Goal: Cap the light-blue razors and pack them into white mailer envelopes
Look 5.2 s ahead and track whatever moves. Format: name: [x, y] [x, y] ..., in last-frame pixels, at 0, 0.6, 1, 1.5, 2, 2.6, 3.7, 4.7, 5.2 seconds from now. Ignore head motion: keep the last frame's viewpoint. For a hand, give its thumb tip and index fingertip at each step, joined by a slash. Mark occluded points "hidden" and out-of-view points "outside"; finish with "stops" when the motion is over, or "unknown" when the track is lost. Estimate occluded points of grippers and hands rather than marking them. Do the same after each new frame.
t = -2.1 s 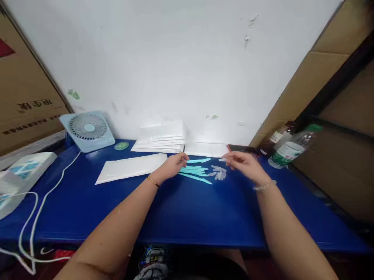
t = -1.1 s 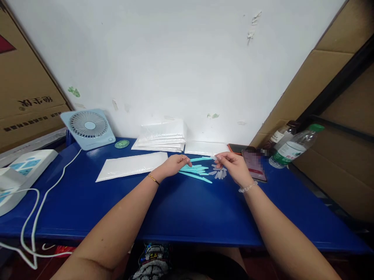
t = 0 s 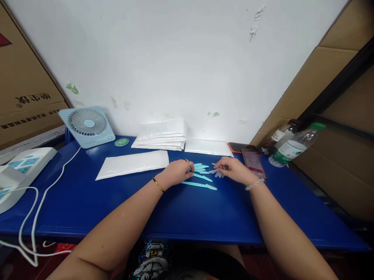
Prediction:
light-blue razor: hidden [196, 165] [199, 167] [196, 179] [196, 179] [196, 179] [196, 179] hidden hidden
left hand: [193, 175]/[193, 174] [190, 168]/[188, 169] [194, 172]/[191, 174] [188, 169]/[188, 166] [190, 165]/[190, 168] [195, 173]/[194, 171] [191, 166]/[189, 167] [189, 170]/[189, 168] [191, 164]/[189, 167]
right hand: [217, 170]/[215, 170] [215, 170]/[217, 170] [210, 174]/[211, 175] [220, 174]/[217, 174] [214, 169]/[213, 169] [220, 174]/[218, 173] [215, 164]/[213, 163] [237, 188]/[239, 184] [218, 172]/[216, 172]

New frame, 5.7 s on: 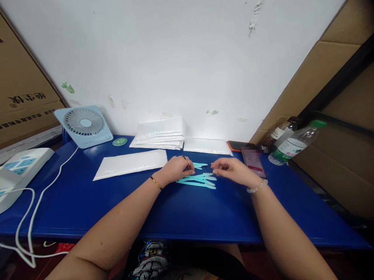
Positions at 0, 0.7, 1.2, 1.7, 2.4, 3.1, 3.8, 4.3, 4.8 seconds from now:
left hand: [193, 172]/[192, 171] [187, 161]/[186, 164] [188, 162]/[187, 166] [191, 164]/[190, 168] [185, 166]/[184, 167] [191, 164]/[189, 165] [190, 163]/[192, 155] [191, 159]/[185, 167] [191, 160]/[189, 166]
right hand: [216, 171]/[213, 170] [222, 174]/[222, 171] [217, 173]/[217, 173] [209, 169]/[207, 169] [218, 168]/[218, 169] [210, 167]/[208, 170] [207, 163]/[206, 165] [223, 166]/[222, 164] [217, 159]/[214, 159]

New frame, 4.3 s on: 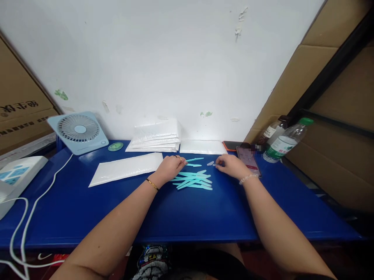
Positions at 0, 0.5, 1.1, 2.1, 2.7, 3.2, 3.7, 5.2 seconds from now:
white bubble mailer envelope: [126, 168] [126, 168] [126, 168] [126, 168] [126, 168] [126, 168] [126, 168] [172, 180]
bunch of light-blue razors: [193, 180] [193, 180] [193, 180] [193, 180] [194, 178] [194, 179] [196, 169] [218, 109]
light-blue razor: [192, 159] [194, 160] [196, 173] hidden hidden hidden hidden hidden
left hand: [187, 161]/[181, 169] [187, 162]/[185, 167] [190, 164]/[190, 166] [181, 161]/[182, 164] [189, 186]/[189, 173] [191, 183]/[190, 178] [206, 174]/[198, 180] [170, 148]/[193, 155]
right hand: [219, 166]/[218, 164] [212, 160]/[209, 160] [210, 161]/[206, 161] [208, 162]/[207, 163] [199, 186]/[194, 172] [199, 183]/[196, 177] [207, 169]/[202, 145] [210, 91]/[216, 105]

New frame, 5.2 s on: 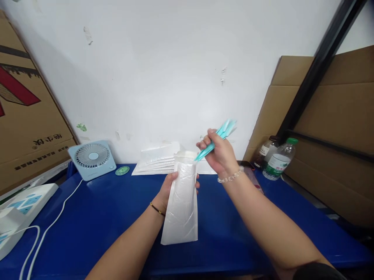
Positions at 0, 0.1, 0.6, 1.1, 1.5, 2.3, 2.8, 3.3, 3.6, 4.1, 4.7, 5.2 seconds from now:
white bubble mailer envelope: [182, 201] [181, 202] [176, 209] [188, 189] [188, 184] [206, 165] stops
white bubble mailer envelope: [160, 151] [160, 151] [160, 151] [160, 151] [160, 151] [160, 153] [179, 172] [173, 173] [161, 169] [133, 157] [129, 198] [130, 197]
bunch of light-blue razors: [215, 141] [209, 141] [181, 161] hidden hidden hidden hidden hidden hidden hidden hidden hidden
left hand: [178, 172]/[198, 177] [179, 174]/[199, 178] [176, 173]/[194, 166] [189, 181]/[194, 182] [191, 178]/[205, 184] [168, 168]/[175, 170] [166, 164]/[171, 161] [170, 162]/[165, 158] [159, 157]/[155, 152] [145, 157]/[137, 140] [162, 188]/[159, 175] [193, 193]/[194, 190]
right hand: [208, 128]/[214, 136] [201, 130]/[205, 137] [180, 153]/[179, 154] [199, 143]/[198, 147] [211, 157]/[208, 156] [176, 148]/[179, 151] [196, 171]/[195, 168] [203, 180]/[202, 177] [195, 196]/[194, 178] [193, 194]/[190, 183] [209, 183]/[204, 179] [213, 186]/[208, 184]

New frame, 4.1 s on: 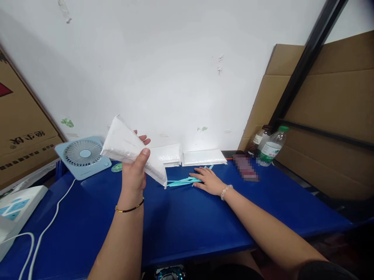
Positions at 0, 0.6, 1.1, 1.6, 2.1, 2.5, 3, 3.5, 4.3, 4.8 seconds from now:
white bubble mailer envelope: [133, 151] [131, 194] stops
light-blue razor: hidden [202, 177] [202, 177] [208, 178] [209, 180] [210, 181] [204, 177] [192, 178] [195, 179] hidden
light-blue razor: hidden hidden [215, 194] [215, 194] [214, 187] [208, 187] hidden hidden hidden hidden
left hand: [148, 149]/[136, 132] [163, 181]/[158, 169] [194, 184]/[195, 180] [201, 197]/[201, 182] [205, 201]/[205, 184] [207, 200]/[204, 179] [196, 177]/[195, 182] [186, 180]/[187, 176] [187, 179]/[186, 178] [190, 182]/[189, 181]
right hand: [194, 184]/[190, 175] [209, 173]/[204, 169] [213, 176]/[208, 174] [217, 176]/[212, 175] [223, 186]/[221, 183] [221, 182]/[221, 180] [212, 179]/[211, 179] [208, 177]/[208, 175] [212, 175]/[214, 176] [219, 188]/[221, 187]

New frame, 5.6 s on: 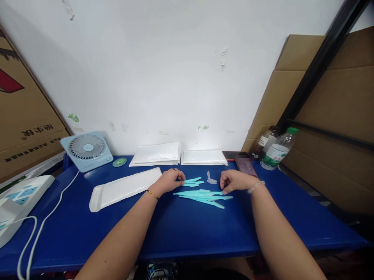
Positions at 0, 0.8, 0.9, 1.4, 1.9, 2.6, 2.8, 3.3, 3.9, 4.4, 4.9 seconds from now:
left hand: [183, 183]/[184, 181] [188, 178]/[186, 180] [184, 176]/[182, 178] [185, 181]/[185, 179] [184, 179]/[185, 179] [192, 186]/[190, 187] [185, 180]/[185, 181] [187, 183]/[189, 178] [189, 176]/[189, 178] [184, 178]/[185, 178] [188, 180]/[191, 174]
right hand: [223, 192]/[222, 189] [211, 184]/[212, 184] [213, 182]/[214, 182] [203, 189]/[205, 188] [210, 180]/[211, 180] [208, 185]/[209, 185] [213, 180]/[213, 181] [227, 202]/[225, 199] [209, 179]/[210, 180] [212, 178]/[211, 178] [213, 198]/[211, 197]

